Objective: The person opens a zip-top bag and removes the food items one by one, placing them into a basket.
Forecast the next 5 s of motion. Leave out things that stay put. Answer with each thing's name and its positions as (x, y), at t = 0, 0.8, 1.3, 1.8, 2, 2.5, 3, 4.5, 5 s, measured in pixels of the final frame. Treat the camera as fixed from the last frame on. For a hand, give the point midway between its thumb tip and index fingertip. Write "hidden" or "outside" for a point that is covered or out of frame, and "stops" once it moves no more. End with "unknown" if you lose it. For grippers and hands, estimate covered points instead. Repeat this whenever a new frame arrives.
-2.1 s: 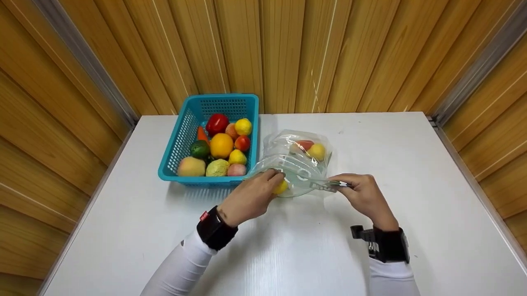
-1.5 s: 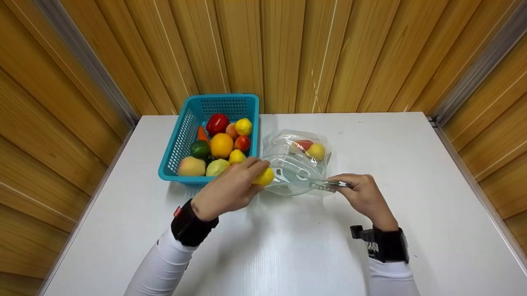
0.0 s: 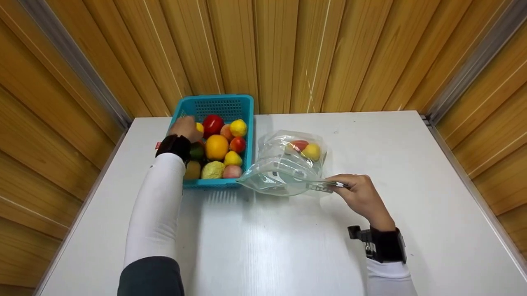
left hand: (202, 132) (217, 126) (255, 136) (295, 192) (292, 200) unknown

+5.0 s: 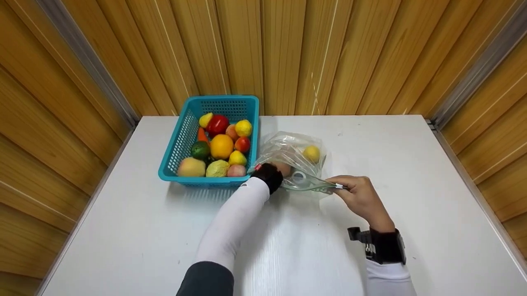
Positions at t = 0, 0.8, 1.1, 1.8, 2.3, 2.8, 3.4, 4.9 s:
red-orange chili pepper: (295, 155) (294, 165) (294, 169) (283, 179) (280, 182) (278, 181) (274, 181) (242, 123)

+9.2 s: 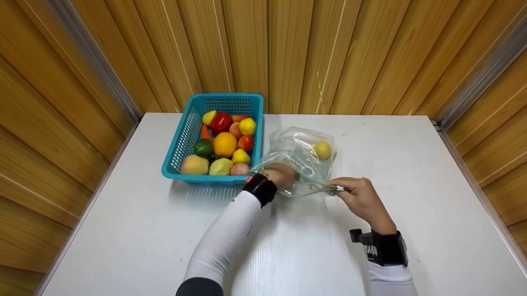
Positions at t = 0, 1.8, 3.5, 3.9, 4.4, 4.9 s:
round yellow lemon: (322, 150) (311, 155) hidden hidden (292, 176) (287, 182)

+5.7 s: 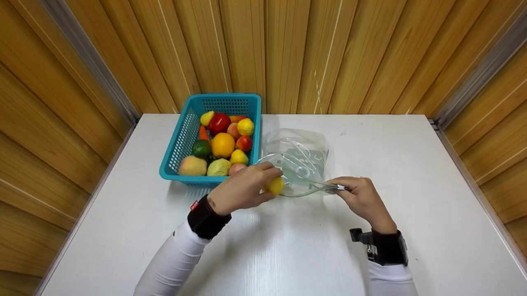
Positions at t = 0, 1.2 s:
round yellow lemon: (274, 185) (253, 113)
left hand: (284, 190) (263, 116)

